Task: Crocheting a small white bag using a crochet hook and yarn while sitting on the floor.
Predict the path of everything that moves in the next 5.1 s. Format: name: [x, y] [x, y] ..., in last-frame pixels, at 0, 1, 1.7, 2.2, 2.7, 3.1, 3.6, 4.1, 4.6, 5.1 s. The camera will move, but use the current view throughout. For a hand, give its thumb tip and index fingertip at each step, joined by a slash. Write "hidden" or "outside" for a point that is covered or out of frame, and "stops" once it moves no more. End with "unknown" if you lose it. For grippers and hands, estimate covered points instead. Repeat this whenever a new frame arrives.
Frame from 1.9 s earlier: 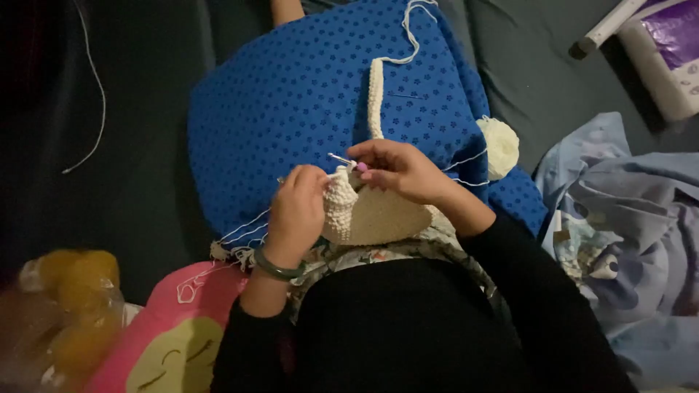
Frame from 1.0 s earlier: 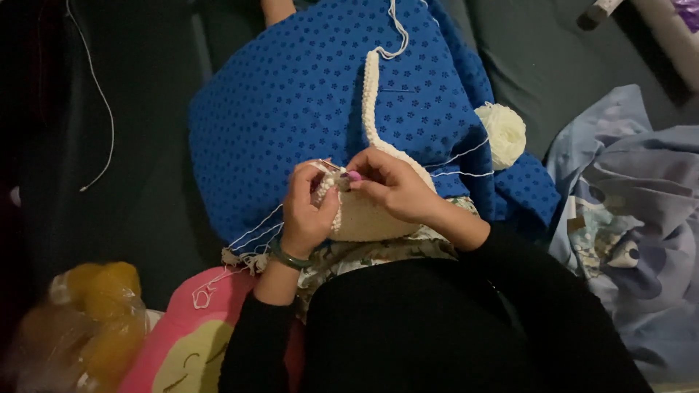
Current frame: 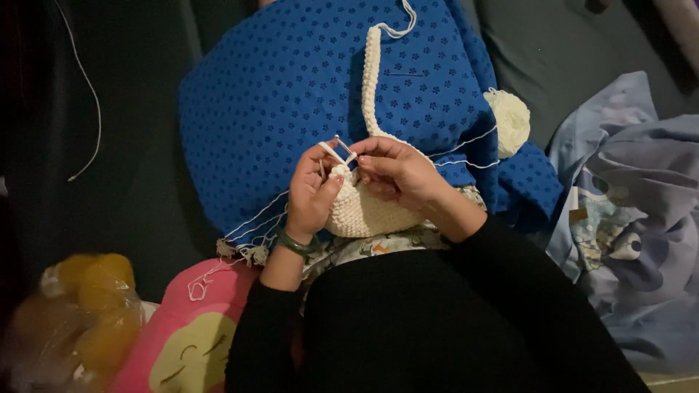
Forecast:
small white crocheted bag: [369, 211] [379, 211] [384, 211] [384, 211] [373, 201] [373, 201] [377, 204] [376, 206] [381, 205] [375, 207]
crochet hook with pink handle: [352, 153] [367, 187] [369, 184] [372, 177] [360, 158] [360, 158] [364, 162] [359, 158] [364, 174] [368, 180]
left hand: [343, 176]/[333, 142] [353, 198]/[341, 158] [354, 191]/[323, 148] [346, 191]/[317, 142] [334, 165]/[305, 121] [333, 176]/[312, 121] [343, 177]/[309, 131] [347, 172]/[312, 134] [347, 177]/[316, 133] [348, 185]/[308, 148]
right hand: [362, 159]/[354, 147] [391, 183]/[364, 183] [380, 184]/[358, 177] [383, 178]/[359, 169] [368, 165]/[346, 152] [366, 161]/[341, 150] [375, 163]/[352, 153] [372, 162]/[358, 149] [386, 158]/[360, 169] [389, 185]/[353, 173]

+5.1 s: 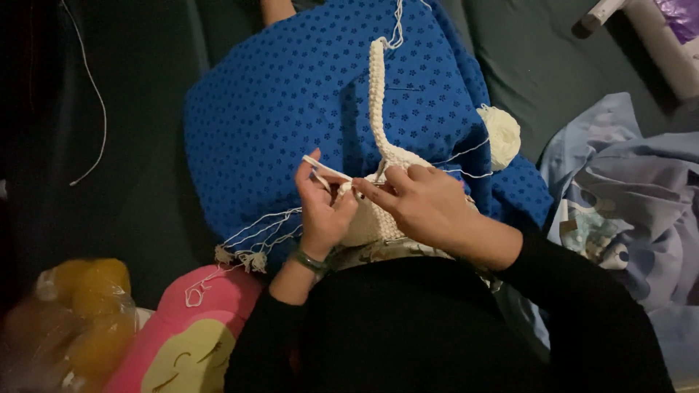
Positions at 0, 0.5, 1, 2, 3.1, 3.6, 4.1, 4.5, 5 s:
small white crocheted bag: [377, 214] [394, 178] [400, 176] [389, 184] [391, 187] [389, 191] [384, 187] [380, 207] [376, 211]
crochet hook with pink handle: [371, 187] [365, 193] [366, 192] [363, 203] [354, 206] [359, 209] [364, 196] [370, 196] [364, 188]
left hand: [351, 193]/[312, 155] [356, 192]/[318, 167] [358, 192]/[318, 174] [347, 220]/[336, 169] [348, 212]/[332, 192] [345, 212]/[337, 185] [347, 198]/[353, 188] [350, 201]/[357, 194] [347, 202]/[346, 193]
right hand: [392, 192]/[357, 180] [384, 203]/[353, 185] [373, 201]/[357, 182] [375, 218]/[346, 192] [349, 218]/[339, 194] [361, 220]/[346, 200] [385, 217]/[359, 189] [398, 195]/[372, 192] [376, 189]/[347, 182]

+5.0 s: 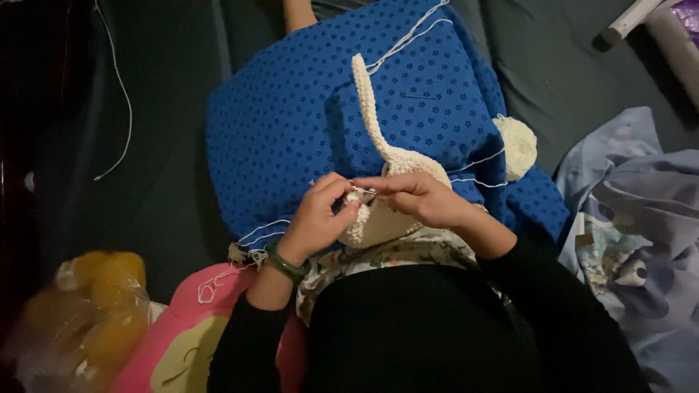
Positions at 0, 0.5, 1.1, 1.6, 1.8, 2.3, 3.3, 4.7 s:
small white crocheted bag: [384, 215] [388, 217] [389, 213] [384, 236] [383, 244] [386, 260] [400, 241] [404, 224]
crochet hook with pink handle: [374, 192] [377, 192] [384, 178] [394, 156] [401, 164] [416, 183] [387, 163] [396, 213]
left hand: [356, 205]/[355, 197] [367, 194]/[365, 180] [366, 187]/[368, 152] [354, 163]/[384, 133] [364, 167]/[398, 150] [376, 183]/[407, 172] [375, 193]/[379, 164] [383, 222]/[384, 184]
right hand: [385, 194]/[357, 186] [386, 196]/[369, 184] [388, 184]/[385, 174] [416, 156]/[400, 155] [418, 169]/[405, 161] [437, 180]/[429, 183] [398, 173]/[389, 167] [420, 202]/[400, 206]

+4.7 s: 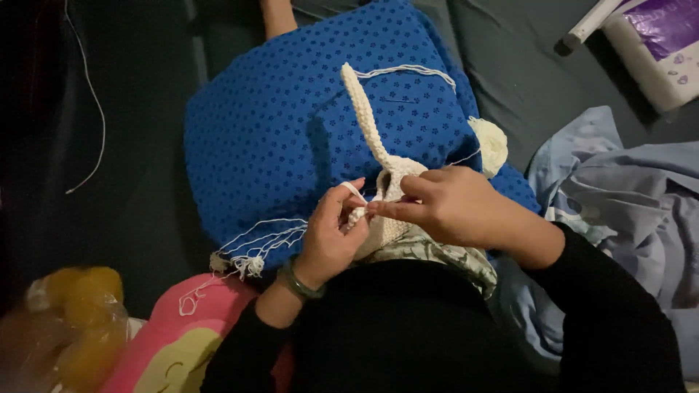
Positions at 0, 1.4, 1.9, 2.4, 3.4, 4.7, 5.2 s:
small white crocheted bag: [386, 223] [398, 194] [397, 195] [395, 197] [387, 222] [398, 245] [351, 222]
crochet hook with pink handle: [378, 211] [376, 215] [375, 217] [379, 206] [386, 192] [410, 210] [331, 203]
left hand: [365, 222]/[365, 184] [367, 220]/[348, 180] [362, 215]/[350, 177] [363, 213]/[364, 177] [369, 205]/[359, 163] [366, 226]/[387, 196] [341, 231]/[325, 171]
right hand: [400, 200]/[381, 204] [375, 220]/[372, 217] [384, 223]/[366, 203] [407, 207]/[376, 201] [385, 198]/[388, 182] [435, 209]/[424, 214] [359, 205]/[333, 201]

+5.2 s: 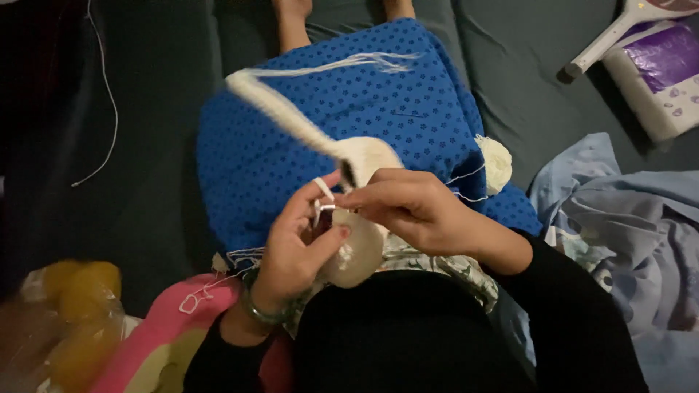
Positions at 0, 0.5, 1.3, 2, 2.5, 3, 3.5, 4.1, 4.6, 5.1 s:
small white crocheted bag: [358, 227] [356, 208] [356, 200] [360, 199] [356, 197] [357, 198] [369, 206] [367, 198] [362, 212] [360, 207]
crochet hook with pink handle: [343, 206] [396, 218] [409, 232] [412, 238] [404, 232] [400, 235] [425, 235] [424, 224] [435, 225] [431, 238]
left hand: [348, 235]/[335, 176] [388, 236]/[378, 204] [395, 236]/[385, 223] [399, 232]/[390, 220] [394, 240]/[380, 196] [390, 240]/[382, 203] [404, 251]/[410, 214] [415, 236]/[404, 201] [406, 239]/[412, 189] [392, 249]/[417, 208]
right hand: [369, 210]/[345, 205] [412, 223]/[397, 211] [436, 242]/[406, 231] [416, 252]/[402, 230] [404, 238]/[398, 223] [426, 239]/[395, 222] [442, 244]/[419, 228] [428, 235]/[431, 213] [448, 222]/[445, 227] [440, 232]/[449, 243]

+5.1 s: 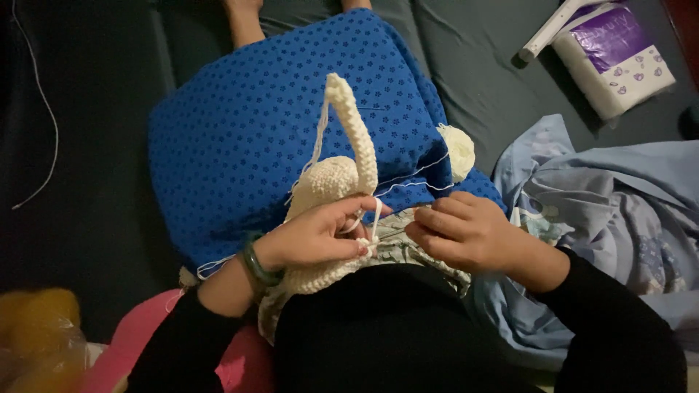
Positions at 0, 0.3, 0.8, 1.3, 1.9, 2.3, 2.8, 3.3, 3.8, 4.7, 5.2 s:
small white crocheted bag: [325, 207] [325, 206] [360, 241] [381, 239] [383, 235] [323, 189] [333, 195] [356, 208] [380, 217] [390, 217] [394, 222]
crochet hook with pink handle: [398, 233] [397, 241] [398, 210] [406, 212] [416, 217] [410, 211] [398, 205] [402, 207] [404, 211] [420, 214] [430, 214]
left hand: [361, 247]/[382, 203] [353, 252]/[374, 208] [382, 235]/[383, 171] [396, 231]/[392, 176] [407, 232]/[385, 187] [379, 226]/[364, 194] [375, 212]/[353, 178] [381, 215]/[364, 164] [382, 202]/[378, 155] [402, 202]/[366, 149] [406, 209]/[380, 149]
right hand: [405, 226]/[415, 236] [420, 243]/[412, 239] [416, 218]/[406, 215] [431, 207]/[405, 211] [447, 219]/[411, 216] [434, 226]/[391, 208] [415, 211]/[393, 196] [421, 211]/[401, 208] [425, 226]/[403, 203] [421, 221]/[418, 206] [447, 216]/[427, 201]

